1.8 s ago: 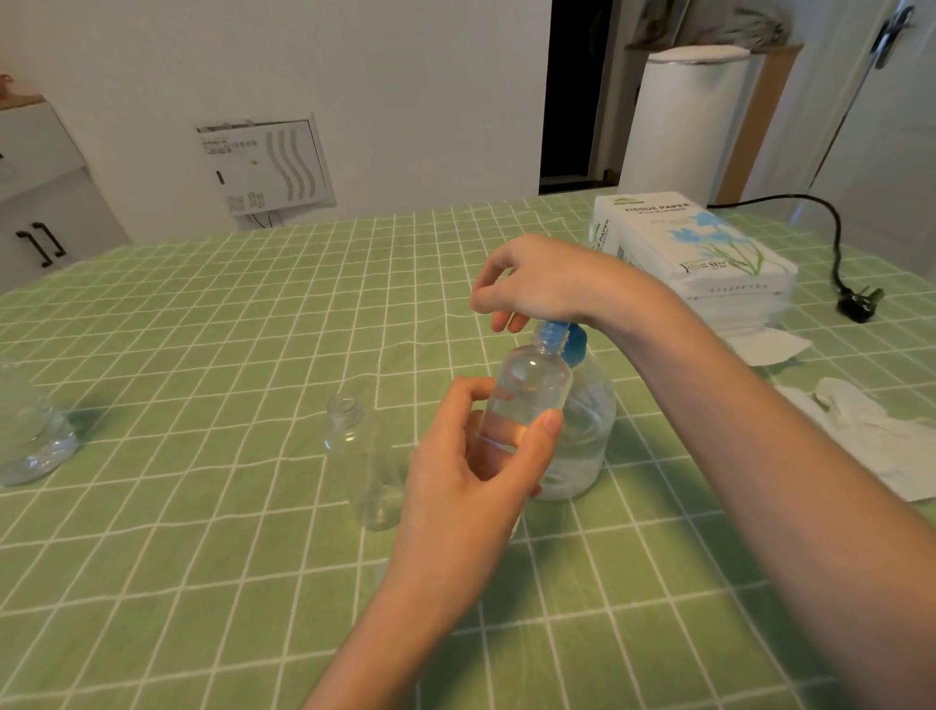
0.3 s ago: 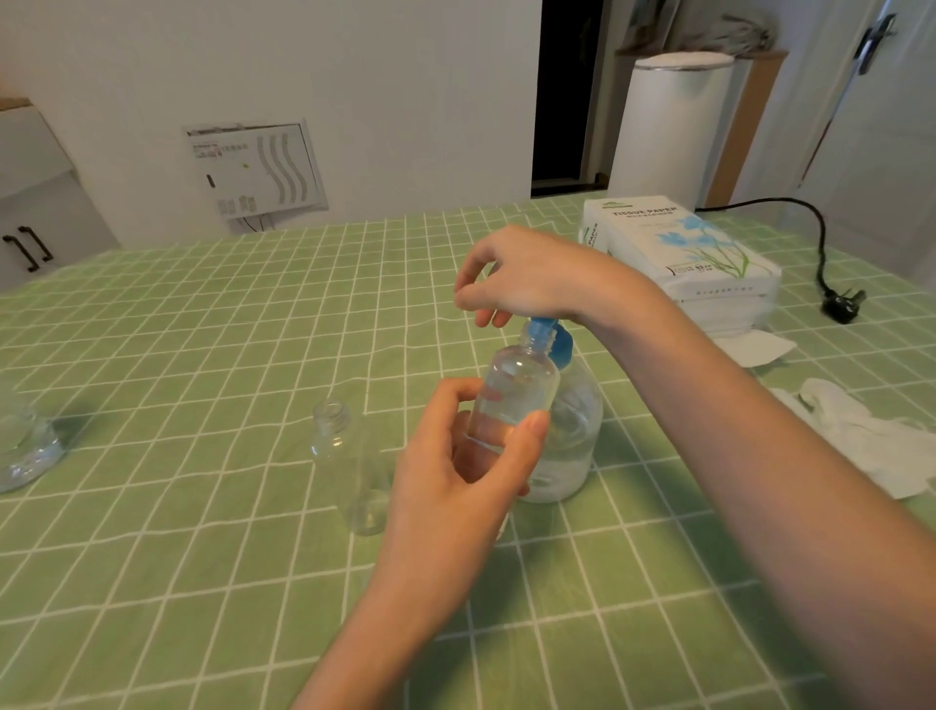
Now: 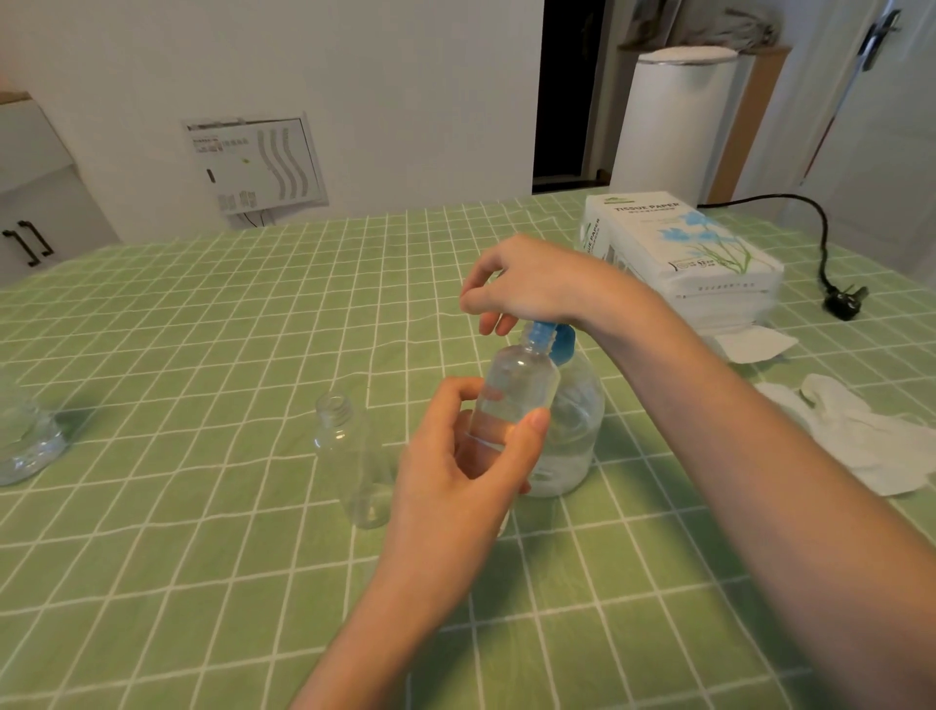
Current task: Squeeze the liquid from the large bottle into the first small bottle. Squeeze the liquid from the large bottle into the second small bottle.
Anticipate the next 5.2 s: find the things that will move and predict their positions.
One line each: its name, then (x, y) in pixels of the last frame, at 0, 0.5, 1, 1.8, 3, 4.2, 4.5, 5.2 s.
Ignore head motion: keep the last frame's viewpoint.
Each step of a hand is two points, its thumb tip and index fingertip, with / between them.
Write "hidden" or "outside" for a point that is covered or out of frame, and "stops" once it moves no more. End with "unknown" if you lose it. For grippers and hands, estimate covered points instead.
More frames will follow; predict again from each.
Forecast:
small clear plastic bottle: (509, 408) (511, 404) (512, 403) (509, 407) (505, 404) (175, 512) (193, 502) (194, 504)
left hand: (548, 417)/(529, 406) (548, 413)/(529, 400) (554, 410)/(532, 403) (552, 419)/(530, 406) (555, 415)/(518, 373) (208, 502)/(180, 464) (220, 501)/(186, 462) (212, 574)/(188, 550)
right hand: (457, 301)/(455, 303) (459, 299)/(455, 300) (457, 295)/(453, 295) (457, 303)/(455, 304) (482, 264)/(470, 278) (529, 260)/(494, 360) stops

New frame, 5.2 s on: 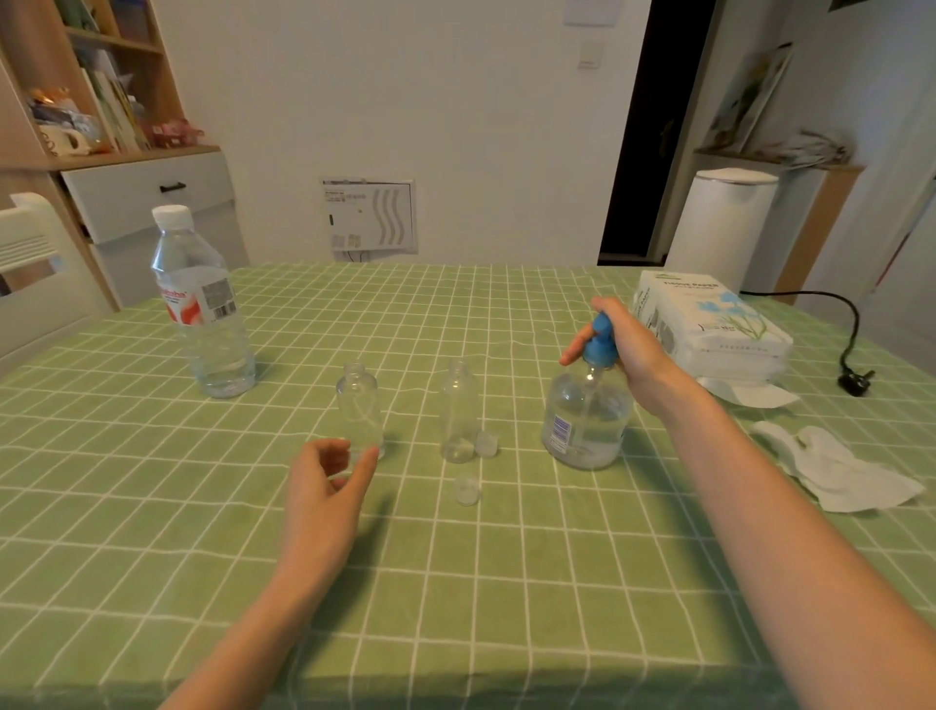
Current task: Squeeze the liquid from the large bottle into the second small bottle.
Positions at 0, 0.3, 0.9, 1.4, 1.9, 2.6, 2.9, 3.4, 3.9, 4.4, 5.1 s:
small clear plastic bottle: (459, 413) (459, 413) (465, 386) (578, 386) (573, 372) stops
left hand: (375, 449)/(356, 438) (460, 432)/(428, 399) (496, 390)/(473, 366) (610, 395)/(600, 386) (604, 372)/(594, 370) (599, 369)/(593, 367) (604, 369)/(598, 370) (615, 373)/(597, 374) (603, 378)/(598, 372) stops
right hand: (591, 301)/(563, 357) (592, 301)/(563, 358) (592, 301)/(562, 360) (588, 298)/(566, 356) (581, 301)/(568, 338) (548, 283)/(552, 328) (551, 299)/(553, 335) (549, 317)/(548, 339) (552, 321)/(549, 344) (551, 313)/(549, 332) (547, 317)/(549, 330)

